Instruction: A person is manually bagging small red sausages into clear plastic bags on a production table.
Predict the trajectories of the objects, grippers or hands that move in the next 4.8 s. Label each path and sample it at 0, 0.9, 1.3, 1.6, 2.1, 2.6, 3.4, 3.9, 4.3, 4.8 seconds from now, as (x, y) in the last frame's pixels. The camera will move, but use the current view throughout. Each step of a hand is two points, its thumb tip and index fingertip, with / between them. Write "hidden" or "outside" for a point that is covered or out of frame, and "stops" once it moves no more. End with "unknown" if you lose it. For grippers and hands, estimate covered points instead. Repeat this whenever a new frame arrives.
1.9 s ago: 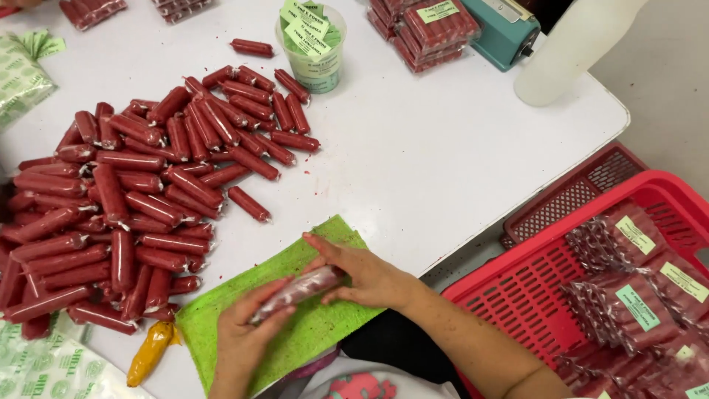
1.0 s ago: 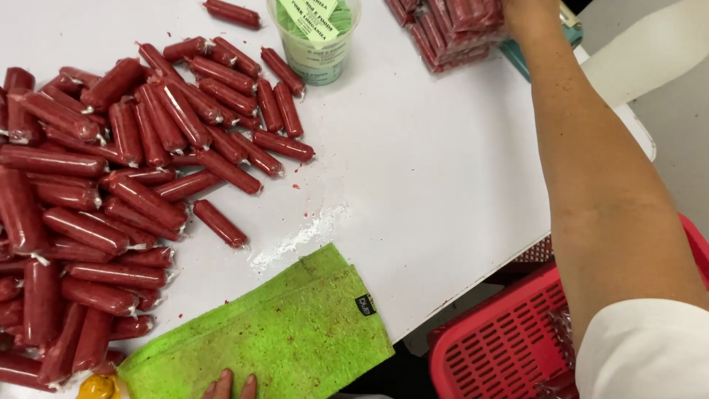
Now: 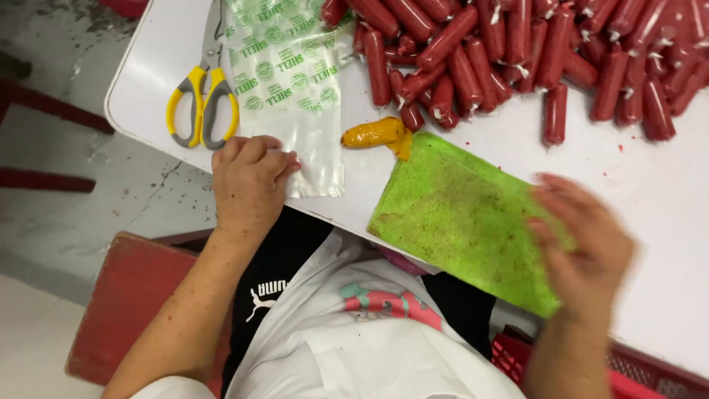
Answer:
clear plastic bag: (305, 150) (615, 244) (560, 245) (568, 233) (582, 225) (599, 233) (601, 229) (595, 231) (604, 235) (583, 239)
bunch of red sausages: hidden hidden hidden hidden (495, 199) (495, 199) (500, 187) (486, 189) (494, 169) (505, 264)
small red sausage: (554, 114) (554, 114) (554, 114) (554, 114) (554, 114) (554, 114) (554, 114) (550, 136) (488, 156) hidden
left hand: (296, 164)/(292, 156) (560, 267)/(564, 253) (542, 159)/(526, 137) (463, 47)/(479, 12) (520, 155)/(509, 120) (464, 145)/(503, 129) (518, 195)/(520, 182) (567, 145)/(567, 135) (481, 190)/(519, 173) (503, 292)/(520, 246)
right hand: (536, 218)/(547, 197) (670, 261)/outside (540, 259)/(563, 237) (523, 273)/(534, 250) (539, 259)/(537, 252) (526, 261)/(534, 248) (536, 258)/(541, 249) (536, 266)/(533, 255) (540, 269)/(538, 244) (525, 287)/(548, 237)

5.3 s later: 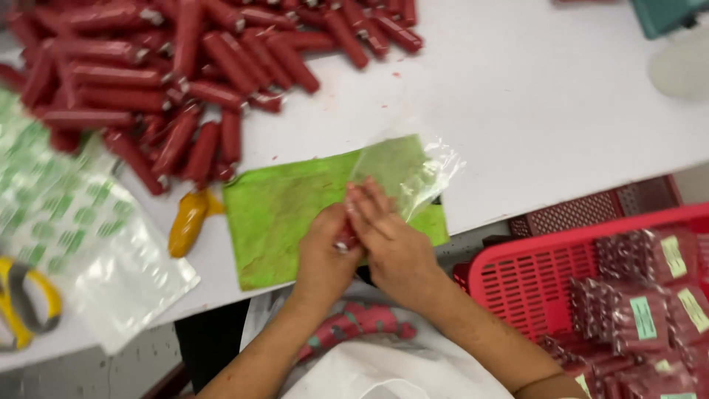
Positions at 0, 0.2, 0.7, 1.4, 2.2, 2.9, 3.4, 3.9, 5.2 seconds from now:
clear plastic bag: (404, 177) (403, 177) (376, 195) (328, 195) (333, 197) (344, 195) (363, 166) (361, 165) (360, 181)
bunch of red sausages: (352, 227) (367, 205) (385, 192) (344, 185) (343, 192) (349, 188) (366, 157) (363, 152) (358, 166)
small red sausage: (203, 153) (203, 153) (203, 153) (203, 153) (214, 159) (339, 197) (364, 159) (362, 149) (356, 164)
left hand: (367, 234)/(352, 199) (371, 220)/(356, 187) (360, 220)/(354, 171) (345, 222)/(345, 198) (216, 178)/(206, 154) (337, 223)/(341, 200) (353, 186)/(348, 183) (322, 212)/(318, 217) (358, 212)/(372, 178)
right hand: (371, 234)/(343, 204) (369, 234)/(344, 196) (350, 257)/(319, 230) (372, 186)/(367, 156) (358, 208)/(349, 200) (388, 187)/(366, 144) (382, 126)/(344, 99) (341, 199)/(329, 171) (399, 221)/(388, 217)

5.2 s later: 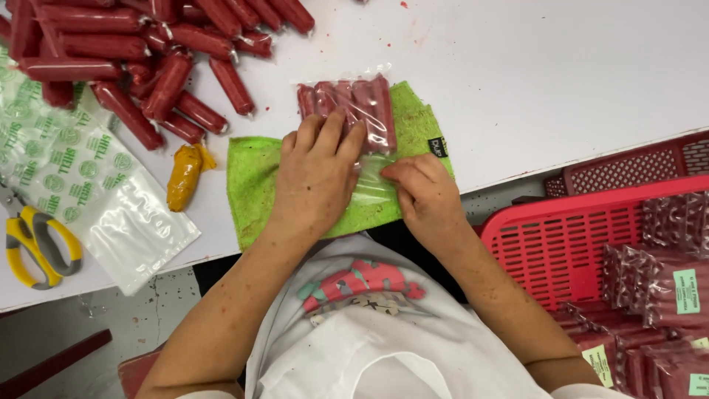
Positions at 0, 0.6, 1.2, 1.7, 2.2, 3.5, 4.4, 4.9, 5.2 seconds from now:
clear plastic bag: (349, 131) (350, 117) (371, 109) (358, 146) (357, 147) (360, 126) (372, 141) (381, 139) (384, 130)
green cloth: (338, 175) (338, 175) (338, 183) (321, 161) (322, 171) stops
pale green paper label: hidden hidden hidden hidden hidden outside (271, 162) (374, 139) (396, 127)
bunch of red sausages: (347, 113) (348, 104) (373, 100) (385, 139) (386, 143) (383, 120) (391, 137) (405, 131) (405, 124)
left hand: (350, 166)/(362, 126) (336, 136)/(341, 124) (351, 151)/(345, 149) (307, 195)/(284, 144) (330, 180)/(280, 111) (266, 190)/(248, 163) (267, 167)/(259, 160) (368, 139)/(362, 142) (379, 133)/(383, 137)
right hand: (394, 175)/(380, 171) (388, 165)/(377, 169) (381, 110)/(372, 87) (354, 174)/(363, 112) (364, 199)/(356, 115) outside (397, 203)/(380, 93) (401, 179)/(398, 84) (401, 166)/(381, 99)

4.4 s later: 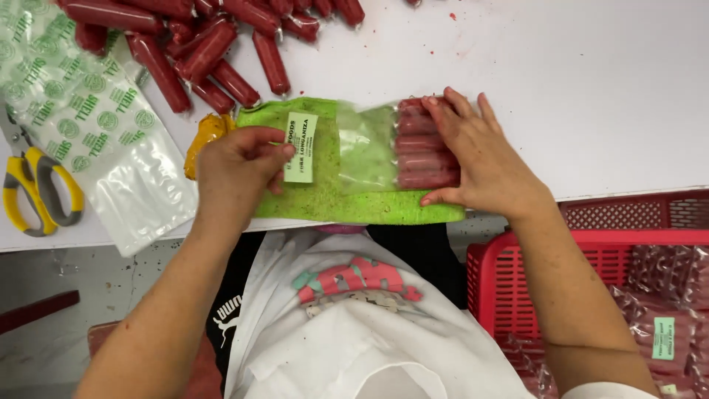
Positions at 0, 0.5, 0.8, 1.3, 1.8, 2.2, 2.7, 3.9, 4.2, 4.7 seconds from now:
clear plastic bag: (404, 144) (412, 144) (416, 136) (425, 147) (452, 179) (458, 200) (427, 194) hidden hidden outside
pale green paper label: (300, 147) (405, 143) (430, 135) (453, 148) hidden hidden hidden hidden hidden hidden
bunch of red sausages: (429, 144) (444, 140) (444, 133) (448, 150) (460, 183) (449, 196) (438, 210) hidden hidden hidden
left hand: (296, 152)/(289, 143) (401, 142)/(393, 143) (414, 138)/(415, 143) (375, 188)/(371, 184) (421, 178)/(424, 165) (420, 193)/(427, 180) (420, 216)/(399, 152) (338, 186)/(329, 159) (333, 190)/(333, 174) (355, 165)/(355, 148)
right hand: (419, 209)/(427, 99) (429, 187)/(445, 94) (432, 174)/(424, 104) (429, 103)/(422, 96) (497, 185)/(517, 173) (486, 258)/(535, 168) (473, 189)/(514, 120) unknown

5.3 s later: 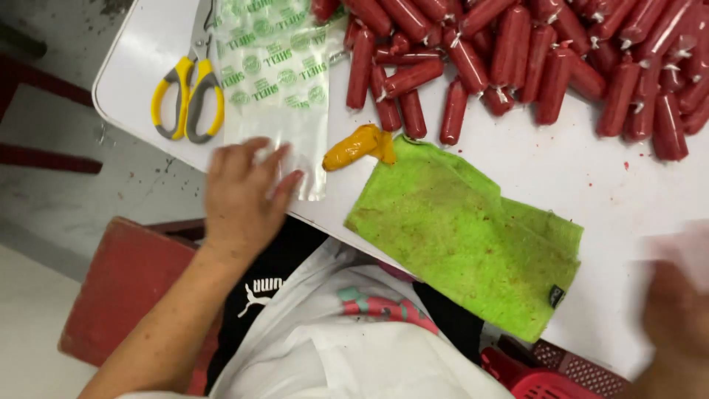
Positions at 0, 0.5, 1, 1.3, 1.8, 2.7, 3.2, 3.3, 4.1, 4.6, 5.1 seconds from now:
clear plastic bag: (678, 253) (399, 317) (539, 298) (523, 301) (573, 268) (586, 250) (585, 263) (577, 266) (608, 265) (611, 269) (582, 274)
bunch of red sausages: hidden hidden hidden hidden (450, 224) (450, 224) (462, 203) (454, 196) (485, 184) (503, 238) (487, 274)
left hand: (300, 169)/(284, 145) (371, 339)/(404, 292) (544, 282)/(542, 228) (430, 84)/(436, 75) (436, 126)/(415, 71) (435, 121)/(464, 96) (450, 224)/(486, 201) (436, 208)/(477, 172) (477, 204)/(508, 170) (483, 259)/(523, 220) (488, 310)/(506, 267)
right hand: (665, 275)/(673, 244) (396, 315)/(405, 294) (551, 294)/outside (518, 285)/(553, 259) (526, 289)/(529, 286) (547, 303)/(528, 281) (538, 308)/(512, 286) (533, 313)/(507, 287) (551, 305)/(596, 258) (541, 290)/(552, 254) (507, 313)/(522, 259)

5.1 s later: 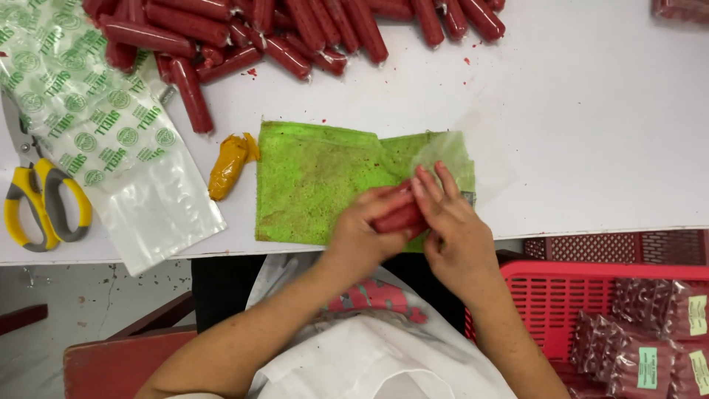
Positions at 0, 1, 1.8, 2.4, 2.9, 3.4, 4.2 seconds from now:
clear plastic bag: (460, 166) (435, 177) (396, 172) (379, 166) (379, 180) (379, 180) (406, 164)
bunch of red sausages: (397, 208) (437, 171) (406, 167) (394, 159) (394, 165) (394, 165) (416, 153)
small red sausage: (367, 30) (367, 30) (367, 30) (367, 30) (372, 19) (287, 234) (394, 164)
left hand: (415, 238)/(410, 194) (391, 213)/(414, 156) (409, 208)/(403, 186) (390, 207)/(398, 174) (264, 193)/(270, 171) (290, 251)/(283, 223) (383, 189)/(374, 190)
right hand: (432, 232)/(410, 181) (387, 237)/(366, 206) (423, 171)/(420, 159) (409, 153)/(405, 139) (368, 49)/outside (465, 156)/(428, 95) (473, 121)/(423, 87)

